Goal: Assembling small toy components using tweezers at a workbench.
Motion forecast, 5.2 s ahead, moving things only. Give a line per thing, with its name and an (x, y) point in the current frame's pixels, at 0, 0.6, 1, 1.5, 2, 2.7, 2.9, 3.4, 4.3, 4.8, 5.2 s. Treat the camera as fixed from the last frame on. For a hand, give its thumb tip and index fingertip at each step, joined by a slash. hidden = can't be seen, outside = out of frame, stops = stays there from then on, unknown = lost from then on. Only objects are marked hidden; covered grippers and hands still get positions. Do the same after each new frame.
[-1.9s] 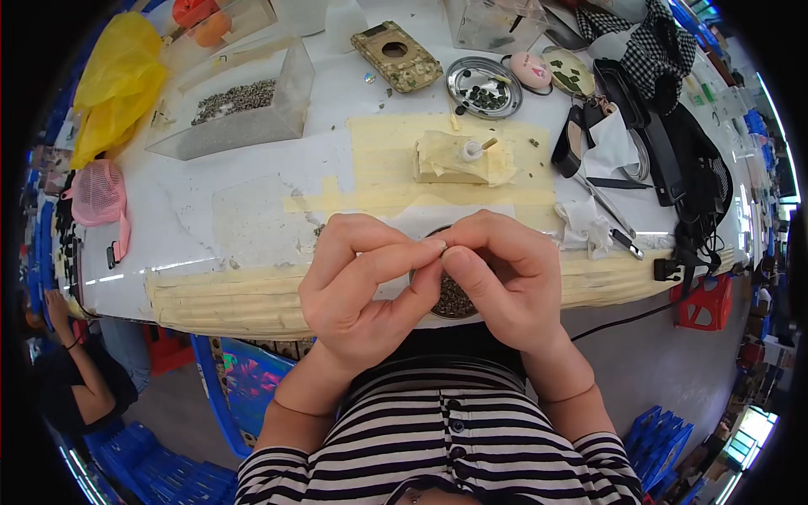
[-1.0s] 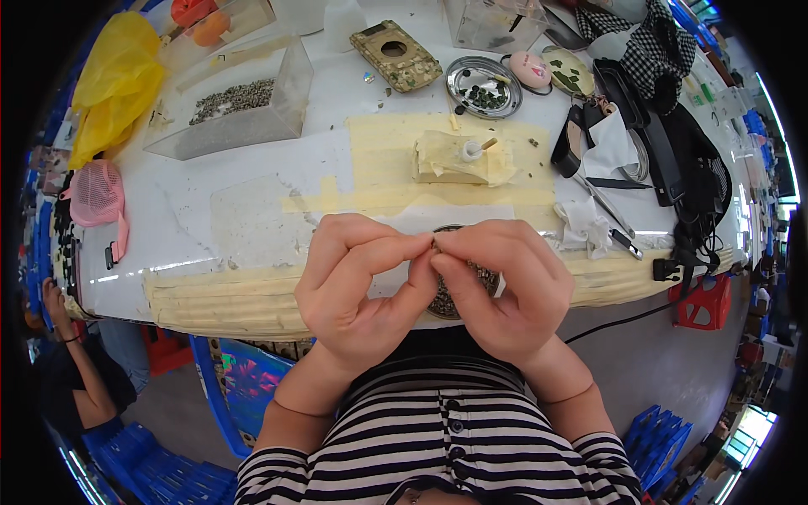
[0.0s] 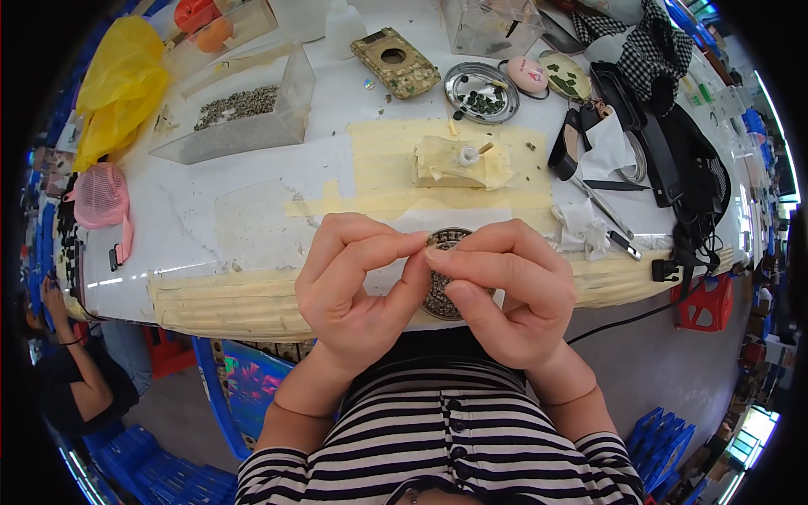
small olive toy component: (427, 247) (429, 244) (427, 246) (431, 252) (439, 265) (433, 254) (440, 253) (445, 276) (435, 266) (429, 258) (434, 258)
left hand: (420, 252)/(417, 236) (420, 251)/(417, 235) (420, 253)/(417, 238) (421, 259)/(423, 244) (427, 266)/(433, 256) (422, 258)/(422, 247) (426, 262)/(435, 254) (439, 279)/(440, 270) (427, 268)/(429, 256) (421, 264)/(419, 250) (425, 263)/(426, 248)
right hand: (453, 274)/(444, 246) (449, 271)/(442, 242) (439, 272)/(435, 238) (439, 274)/(441, 242) (445, 281)/(440, 249) (445, 271)/(450, 237) (451, 262)/(457, 249) (460, 265)/(448, 271) (449, 277)/(443, 255) (443, 277)/(447, 245) (447, 286)/(457, 256)

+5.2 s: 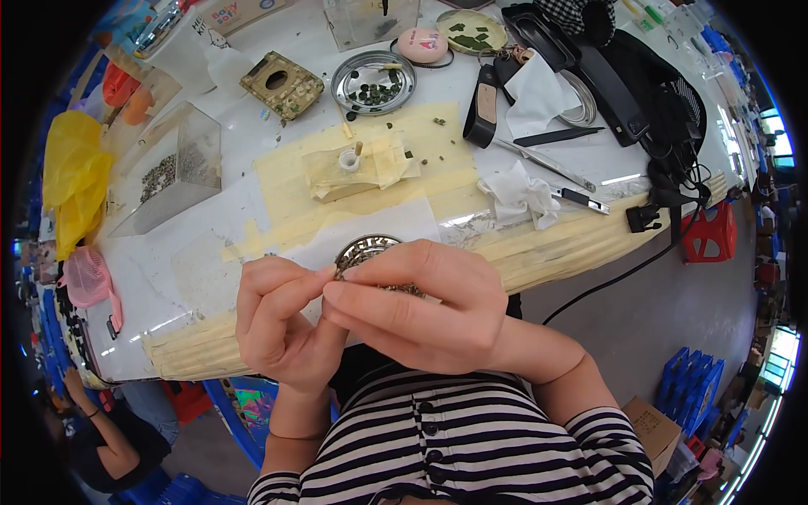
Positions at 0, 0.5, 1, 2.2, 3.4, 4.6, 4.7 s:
small olive toy component: (335, 279) (343, 272) (341, 268) (353, 269) (364, 276) (359, 279) (357, 276)
left hand: (341, 281)/(325, 271) (343, 279)/(330, 270) (345, 277)/(333, 266) (351, 275)/(340, 264) (355, 288)/(347, 274) stops
right hand: (351, 304)/(341, 277) (365, 283)/(352, 250) (364, 288)/(361, 264) (371, 292)/(363, 264) (363, 293)/(364, 272) (365, 294)/(355, 264) (367, 290)/(359, 261)

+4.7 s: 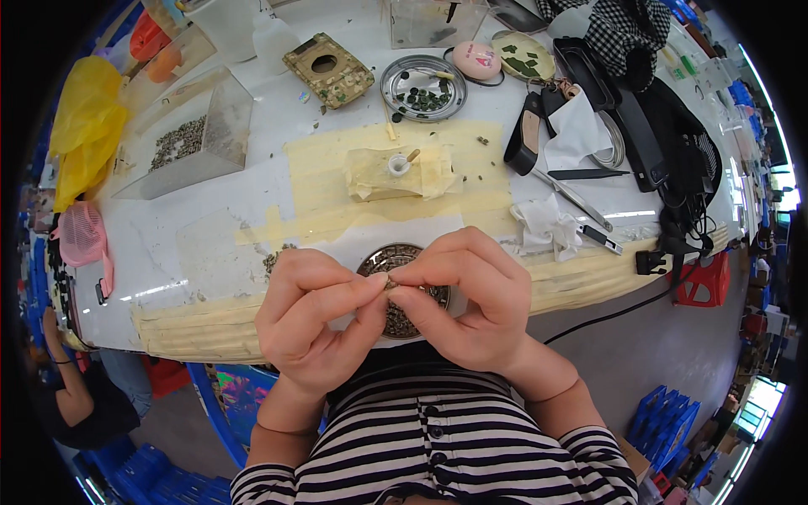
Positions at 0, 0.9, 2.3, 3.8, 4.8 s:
small olive toy component: (389, 283) (386, 278) (386, 289) (384, 312) (403, 273)
right hand: (396, 298)/(397, 269) (395, 297)/(402, 271) (453, 251)/(445, 240) (475, 210)/(477, 201) (420, 275)/(418, 269)

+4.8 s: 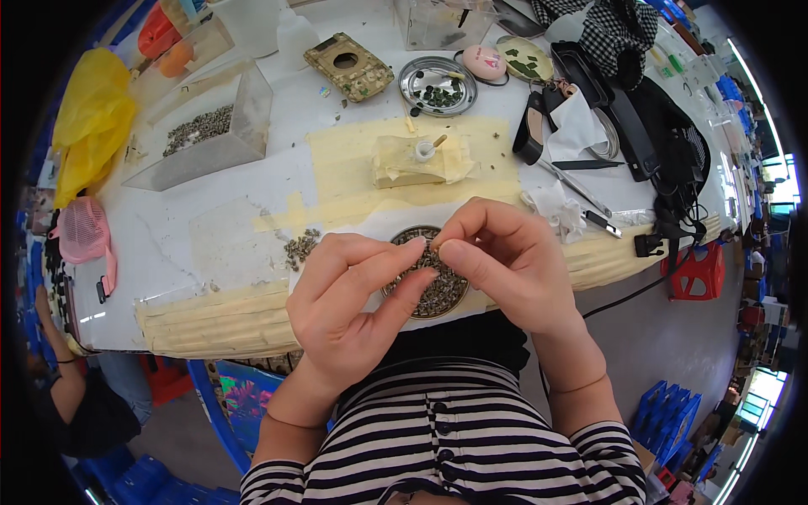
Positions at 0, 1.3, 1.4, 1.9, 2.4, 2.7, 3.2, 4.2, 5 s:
small olive toy component: (429, 250) (411, 247) (413, 247) (406, 242) (407, 245) (407, 245) (406, 246) (414, 246) (406, 244)
left hand: (420, 276)/(416, 248) (399, 259)/(399, 236) (401, 261)/(400, 238) (396, 260)/(394, 242) (398, 257)/(396, 244) (397, 260)/(396, 249) (397, 260)/(396, 249) (399, 263)/(401, 239) (398, 262)/(392, 240)
right hand: (447, 250)/(443, 246) (424, 250)/(427, 233) (427, 248)/(428, 233) (424, 248)/(422, 231) (425, 247)/(423, 231) (423, 246)/(422, 233) (425, 253)/(423, 233) (427, 248)/(429, 237) (423, 248)/(420, 235)

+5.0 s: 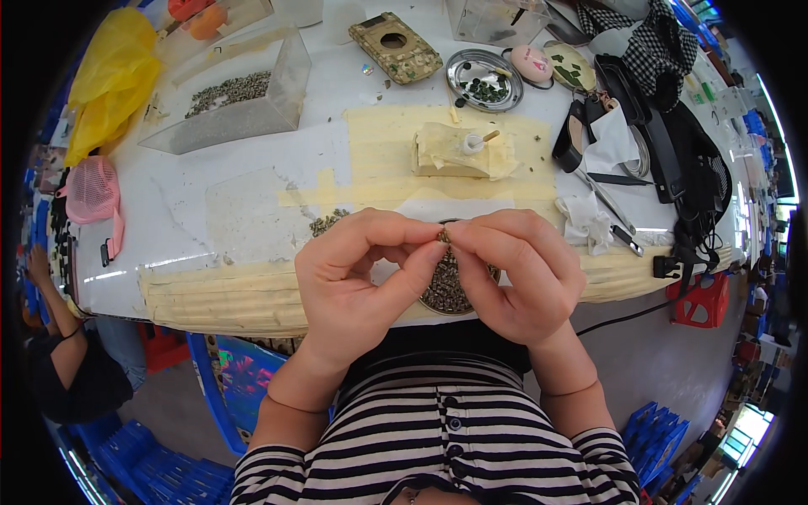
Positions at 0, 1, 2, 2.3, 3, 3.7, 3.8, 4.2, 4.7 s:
small olive toy component: (444, 236) (434, 228) (429, 234) (428, 234) (439, 228) (448, 233) (449, 234) (446, 242) (451, 246)
left hand: (433, 254)/(431, 230) (424, 248)/(421, 225) (423, 250)/(419, 238) (420, 250)/(419, 239) (424, 239)/(424, 225) (431, 244)/(433, 226) (432, 245)/(434, 228) (433, 249)/(436, 236) (438, 256)/(446, 239)

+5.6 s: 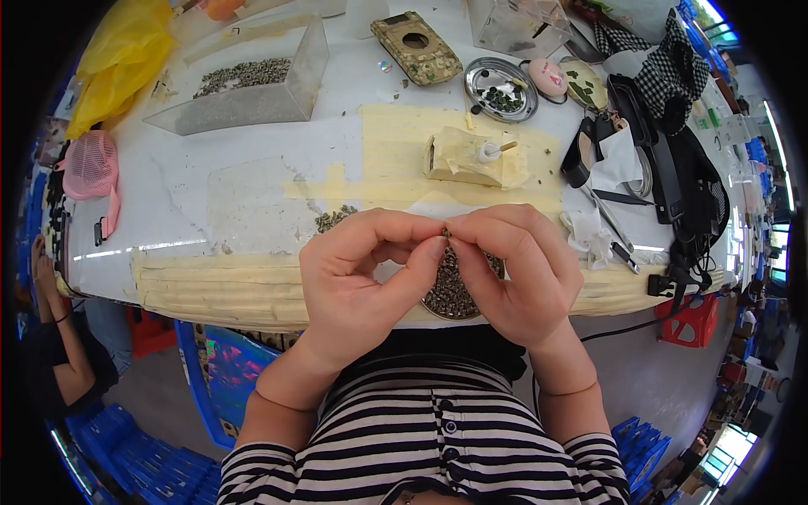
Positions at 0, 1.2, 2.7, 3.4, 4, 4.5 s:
left hand: (434, 251)/(436, 225) (434, 241)/(434, 224) (433, 251)/(429, 243) (433, 250)/(435, 233) stops
right hand: (458, 235)/(464, 220) (464, 241)/(469, 220) (455, 243)/(459, 224) (482, 229)/(481, 221) (528, 228)/(529, 217) (509, 245)/(518, 230)

